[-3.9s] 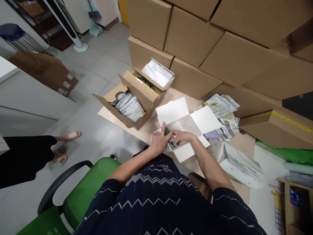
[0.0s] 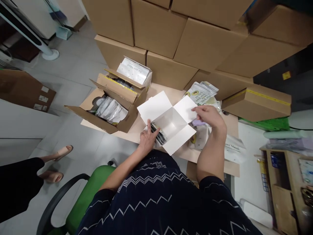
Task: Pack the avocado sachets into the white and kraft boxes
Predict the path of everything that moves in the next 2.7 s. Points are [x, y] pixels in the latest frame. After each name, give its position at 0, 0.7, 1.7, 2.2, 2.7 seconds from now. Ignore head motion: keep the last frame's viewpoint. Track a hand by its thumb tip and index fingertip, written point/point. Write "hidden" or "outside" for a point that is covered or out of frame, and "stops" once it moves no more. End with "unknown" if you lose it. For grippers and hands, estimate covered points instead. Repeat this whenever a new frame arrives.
left hand: [151, 136]/[159, 127] [151, 135]/[159, 128] [152, 135]/[158, 128] [152, 138]/[154, 134] [152, 137]/[158, 130]
right hand: [194, 110]/[191, 112] [161, 134]/[164, 137] [151, 116]/[149, 119] [114, 120]/[115, 119] unknown

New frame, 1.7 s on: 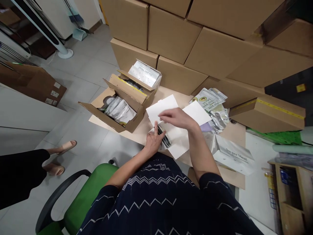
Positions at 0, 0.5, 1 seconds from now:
left hand: [158, 137]/[164, 130] [158, 140]/[160, 136] [158, 139]/[165, 132]
right hand: [160, 118]/[158, 120] [122, 119]/[123, 118] unknown

